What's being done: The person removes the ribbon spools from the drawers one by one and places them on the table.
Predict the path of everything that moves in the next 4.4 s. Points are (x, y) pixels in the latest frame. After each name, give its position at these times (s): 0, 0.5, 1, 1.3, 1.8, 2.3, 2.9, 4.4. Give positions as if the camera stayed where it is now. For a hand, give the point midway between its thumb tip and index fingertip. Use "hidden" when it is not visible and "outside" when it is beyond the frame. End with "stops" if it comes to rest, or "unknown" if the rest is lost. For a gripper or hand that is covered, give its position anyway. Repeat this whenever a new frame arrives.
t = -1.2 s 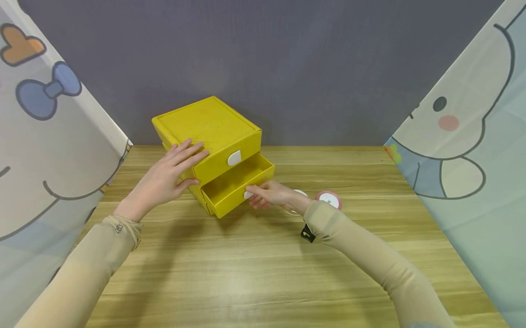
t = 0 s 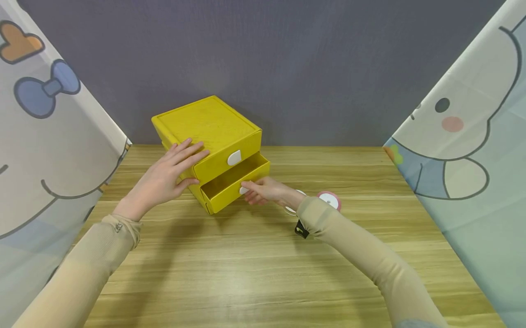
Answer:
yellow drawer with white handle: (241, 189) (239, 188) (238, 186) (238, 186) (236, 184) (235, 183) (234, 182) (232, 180)
right hand: (240, 191) (239, 189) (238, 187) (237, 187) (236, 186) (235, 185) (233, 184) (230, 181)

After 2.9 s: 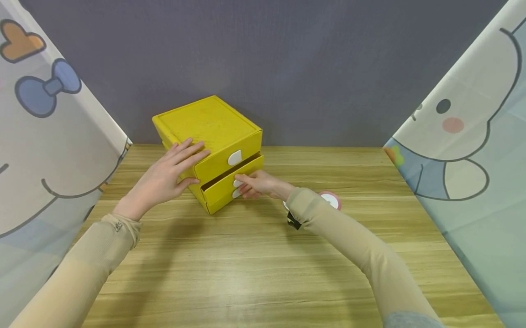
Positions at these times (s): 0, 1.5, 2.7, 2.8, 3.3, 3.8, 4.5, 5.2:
right hand: (234, 184) (230, 181) (230, 181) (231, 182) (238, 186) (241, 194) (237, 195) (233, 196)

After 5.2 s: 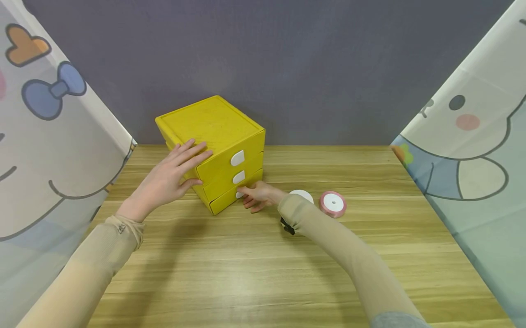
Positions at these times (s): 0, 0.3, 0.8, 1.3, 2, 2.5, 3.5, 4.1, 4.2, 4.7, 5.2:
yellow drawer with white handle: (238, 193) (238, 193) (238, 194) (240, 196) (244, 201) (247, 204) (252, 209) (254, 211) (255, 212) stops
right hand: (237, 196) (236, 196) (238, 198) (239, 201) (243, 206) (246, 210) (252, 215) (253, 219) (254, 220) (255, 221) (256, 223)

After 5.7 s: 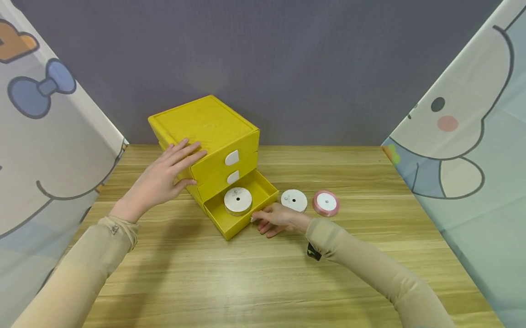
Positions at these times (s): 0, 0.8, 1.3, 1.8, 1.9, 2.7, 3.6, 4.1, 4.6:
right hand: (251, 223) (262, 215) (261, 202) (249, 194) (247, 194) (234, 197) (230, 202) (227, 203) (225, 206)

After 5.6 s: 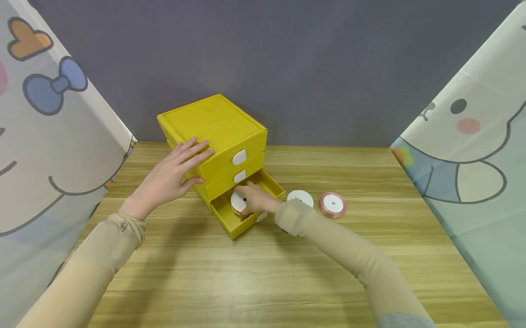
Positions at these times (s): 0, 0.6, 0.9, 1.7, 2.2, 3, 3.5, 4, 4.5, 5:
white spool of cream ribbon: (242, 201) (248, 198) (248, 196) (257, 188) (276, 182) (312, 178) (332, 180) (346, 183) (357, 188) (363, 192)
right hand: (233, 206) (238, 203) (239, 200) (247, 190) (268, 183) (307, 177) (328, 180) (344, 183) (354, 186) (360, 191)

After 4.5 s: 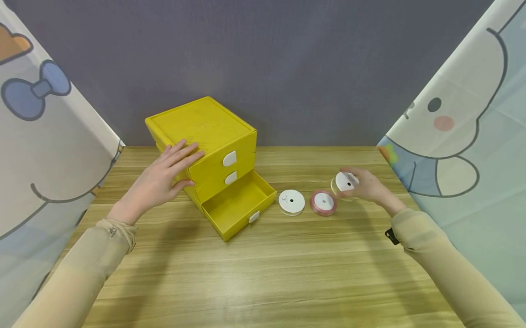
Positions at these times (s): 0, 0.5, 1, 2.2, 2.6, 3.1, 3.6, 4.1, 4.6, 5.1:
white spool of cream ribbon: (345, 185) (351, 189) (356, 193) (356, 199) stops
right hand: (342, 184) (348, 188) (354, 192) (355, 198) (354, 199) (353, 199) (353, 199) (354, 196) (348, 189) (327, 188)

